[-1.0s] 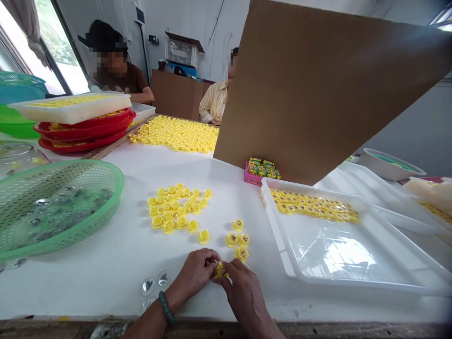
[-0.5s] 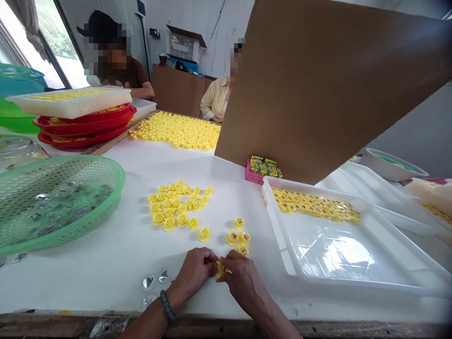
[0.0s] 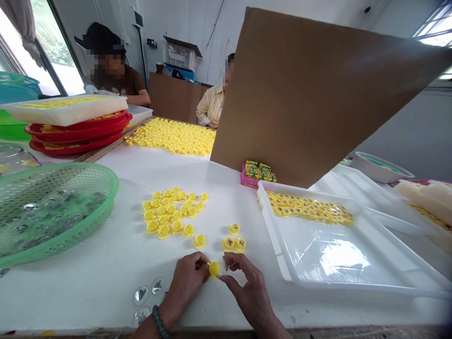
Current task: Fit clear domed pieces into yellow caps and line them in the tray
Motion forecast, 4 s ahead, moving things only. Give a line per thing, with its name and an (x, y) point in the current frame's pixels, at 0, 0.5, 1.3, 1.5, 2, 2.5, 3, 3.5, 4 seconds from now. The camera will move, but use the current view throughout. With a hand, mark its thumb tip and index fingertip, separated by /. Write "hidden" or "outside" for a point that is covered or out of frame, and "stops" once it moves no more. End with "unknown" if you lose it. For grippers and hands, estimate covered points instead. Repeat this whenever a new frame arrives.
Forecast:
yellow cap: (214, 269) (212, 268) (215, 265) (215, 264) (210, 268) (211, 266) (216, 262) (223, 256) (223, 256)
clear domed piece: (226, 266) (226, 271) (221, 272) (219, 273) (220, 267) (213, 267) (217, 259) (223, 253) (223, 253)
left hand: (207, 268)/(211, 269) (204, 266)/(208, 265) (220, 269)/(215, 261) (219, 269)/(213, 258) (205, 257)/(207, 259) (208, 261)/(213, 262) (205, 260)/(208, 256) (199, 241)/(206, 247) (195, 245)/(199, 243)
right hand: (224, 276)/(225, 260) (223, 286)/(227, 262) (225, 278)/(225, 258) (221, 281)/(221, 260) (220, 274)/(217, 266) (217, 269)/(211, 272) (221, 263)/(219, 263) (167, 316)/(160, 319) (182, 312)/(177, 312)

